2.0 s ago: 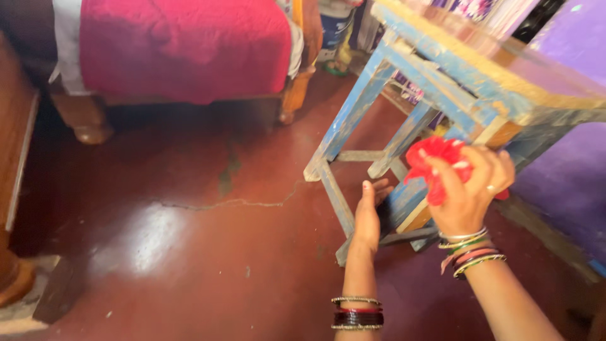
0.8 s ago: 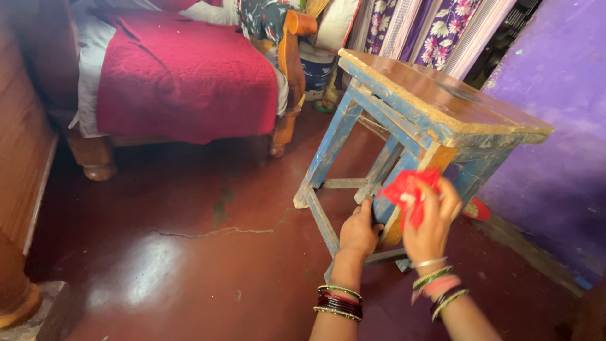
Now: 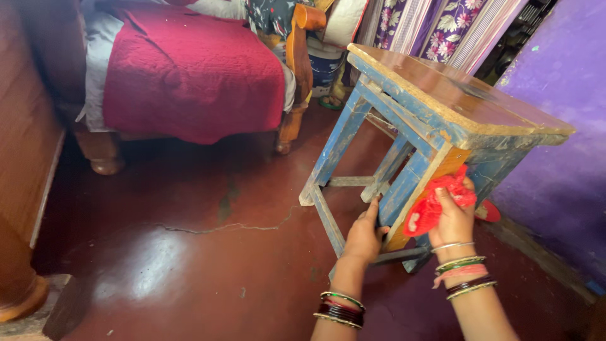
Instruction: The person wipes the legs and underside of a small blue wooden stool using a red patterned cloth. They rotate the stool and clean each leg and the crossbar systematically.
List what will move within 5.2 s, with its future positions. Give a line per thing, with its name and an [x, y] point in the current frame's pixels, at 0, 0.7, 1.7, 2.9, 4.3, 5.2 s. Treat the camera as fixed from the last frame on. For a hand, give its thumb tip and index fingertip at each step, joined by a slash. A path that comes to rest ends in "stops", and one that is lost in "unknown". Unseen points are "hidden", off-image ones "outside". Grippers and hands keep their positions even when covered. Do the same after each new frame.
red cloth with white pattern: [440, 199] [392, 189] [387, 164] [389, 157] [453, 170] [501, 176]
blue wooden stool: [421, 152] [428, 159] [413, 159] [424, 159] [428, 162] [429, 163]
left hand: [387, 229]/[377, 196] [357, 183]/[359, 177] [332, 188]/[358, 181] [318, 198]/[344, 198] [400, 192]/[362, 152] [379, 167]/[365, 151]
right hand: [438, 188]/[454, 175] [385, 184]/[411, 173] [387, 175]/[383, 153] [392, 180]/[389, 150] [456, 184]/[475, 153] [506, 189]/[534, 161]

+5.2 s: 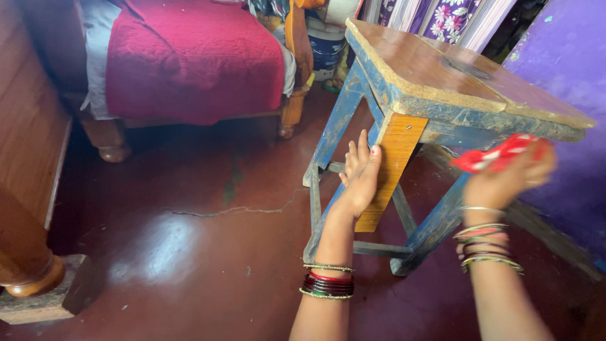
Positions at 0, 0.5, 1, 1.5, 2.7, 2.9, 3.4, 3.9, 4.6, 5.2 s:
red cloth with white pattern: [500, 154] [470, 152] [482, 120] [567, 155] [415, 132] [430, 139] [411, 151] [371, 206] [349, 237] [342, 248]
blue wooden stool: [426, 142] [425, 141] [426, 141] [424, 144] [422, 151] [421, 153] [421, 149] [433, 141] [410, 145] [408, 147]
left hand: [374, 147]/[362, 131] [376, 147]/[361, 132] [377, 150]/[361, 135] [379, 149]/[362, 132] [397, 163]/[360, 134] [405, 175]/[359, 135] [379, 151]/[358, 133] [315, 159]/[348, 157] [321, 153]/[335, 157] [310, 172]/[329, 177]
right hand: [505, 168]/[534, 138] [475, 170]/[485, 142] [470, 130]/[493, 116] [574, 139]/[595, 125] [431, 156]/[441, 125] [465, 154]/[460, 132] [418, 159]/[438, 140] [356, 235]/[350, 213] [332, 263]/[324, 243] [321, 275]/[311, 248]

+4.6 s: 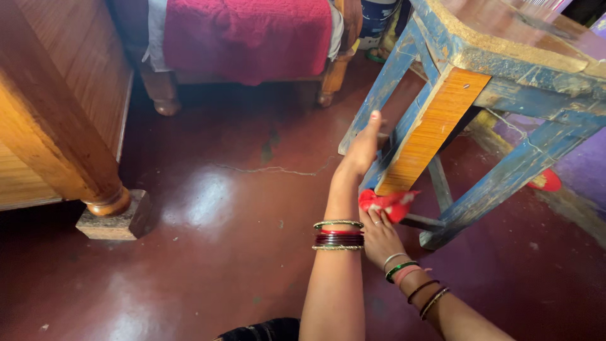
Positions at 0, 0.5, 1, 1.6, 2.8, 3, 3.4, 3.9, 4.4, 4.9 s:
red cloth with white pattern: [386, 204] [378, 215] [391, 155] [407, 134] [418, 153] [433, 98] [399, 181] [398, 175] [410, 142] [447, 77]
blue wooden stool: [469, 112] [464, 115] [454, 120] [447, 115] [442, 114] [447, 113] [455, 107] [461, 105] [463, 107] [456, 109]
left hand: [371, 114]/[382, 122] [356, 134]/[373, 142] [332, 165]/[347, 167] [343, 183]/[348, 190] [367, 166]/[361, 167] [369, 163]/[361, 166] [368, 158]/[365, 165] [359, 145]/[382, 154] [354, 147]/[375, 146] [357, 146]/[371, 149]
right hand: [366, 227]/[361, 207] [354, 237]/[347, 211] [388, 189]/[390, 160] [410, 161]/[414, 133] [412, 159]/[444, 129] [440, 116]/[482, 88] [407, 184]/[415, 167] [392, 199]/[389, 178] [402, 164]/[400, 144] [455, 117]/[461, 97]

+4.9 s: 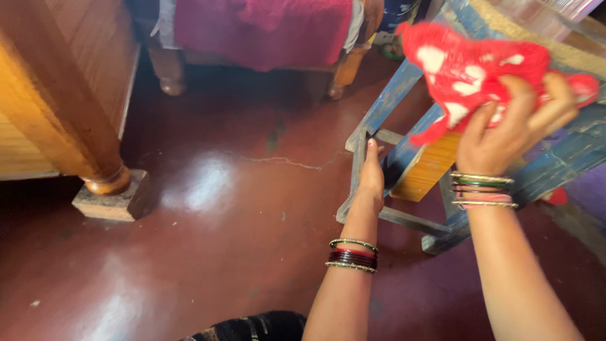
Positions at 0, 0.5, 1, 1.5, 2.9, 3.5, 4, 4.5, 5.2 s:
red cloth with white pattern: [478, 76] [440, 144] [430, 168] [591, 141] [589, 165] [542, 194] [576, 141] [442, 213] [448, 204]
blue wooden stool: [478, 112] [482, 110] [480, 116] [490, 110] [495, 118] [504, 117] [505, 117] [509, 123] [501, 126]
left hand: [371, 143]/[383, 147] [377, 141]/[380, 139] [379, 140]/[388, 142] [381, 143]/[381, 143] [427, 130]/[403, 114] [370, 123]/[367, 119] [360, 136]/[362, 138] [377, 177]/[378, 186] [363, 174]/[372, 185]
right hand: [482, 119]/[491, 98] [472, 136]/[492, 128] [416, 175]/[426, 158] [592, 144]/outside [569, 156]/outside [494, 189]/[553, 189] [532, 168]/[540, 163] [448, 225]/[456, 218] [441, 230]/[441, 221]

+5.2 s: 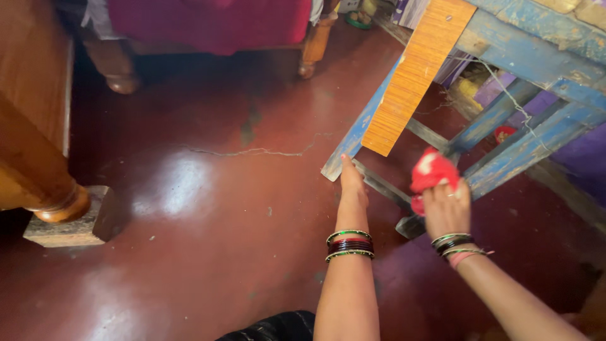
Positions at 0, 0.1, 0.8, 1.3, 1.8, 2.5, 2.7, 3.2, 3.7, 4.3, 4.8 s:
red cloth with white pattern: [434, 176] [438, 178] [384, 170] [379, 172] [415, 188] [414, 197] [477, 158] [463, 181] [535, 154] [518, 161] [463, 140]
blue wooden stool: [478, 90] [474, 90] [467, 94] [457, 97] [463, 96] [484, 88] [485, 91] [486, 91] [488, 89] [495, 86] [462, 71]
left hand: [345, 156]/[354, 165] [340, 157]/[350, 166] [322, 162]/[335, 169] [322, 159]/[336, 167] [336, 162]/[352, 170] [370, 152]/[388, 162] [381, 153]/[399, 163] [431, 146]/[439, 157] [427, 152]/[433, 162] [475, 177]/[463, 175] [418, 152]/[428, 165]
right hand: [429, 204]/[428, 195] [423, 207]/[424, 191] [374, 192]/[360, 164] [365, 187]/[358, 159] [407, 201]/[405, 189] [419, 212]/[418, 213] [473, 176]/[469, 173] [452, 199]/[457, 177] [478, 162]/[498, 136] [521, 157]/[532, 146] [474, 136]/[513, 130]

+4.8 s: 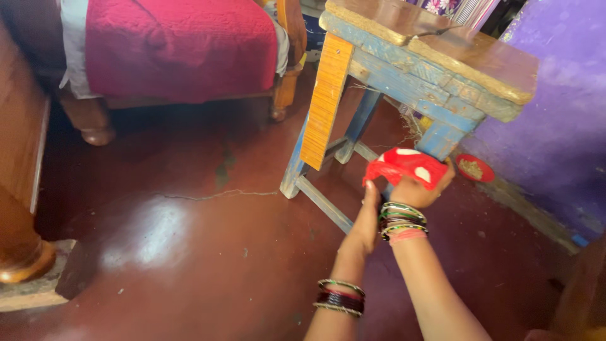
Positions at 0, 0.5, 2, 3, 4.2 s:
red cloth with white pattern: [407, 168] [428, 136] [348, 214] [451, 137] [478, 121]
left hand: [369, 181]/[384, 193] [368, 176]/[378, 184] [311, 194]/[330, 194] [390, 148]/[406, 144] [412, 158]/[416, 142]
right hand: [415, 164]/[445, 157] [437, 141]/[476, 127] [358, 232]/[348, 217] [437, 152]/[444, 136] [456, 133]/[458, 111]

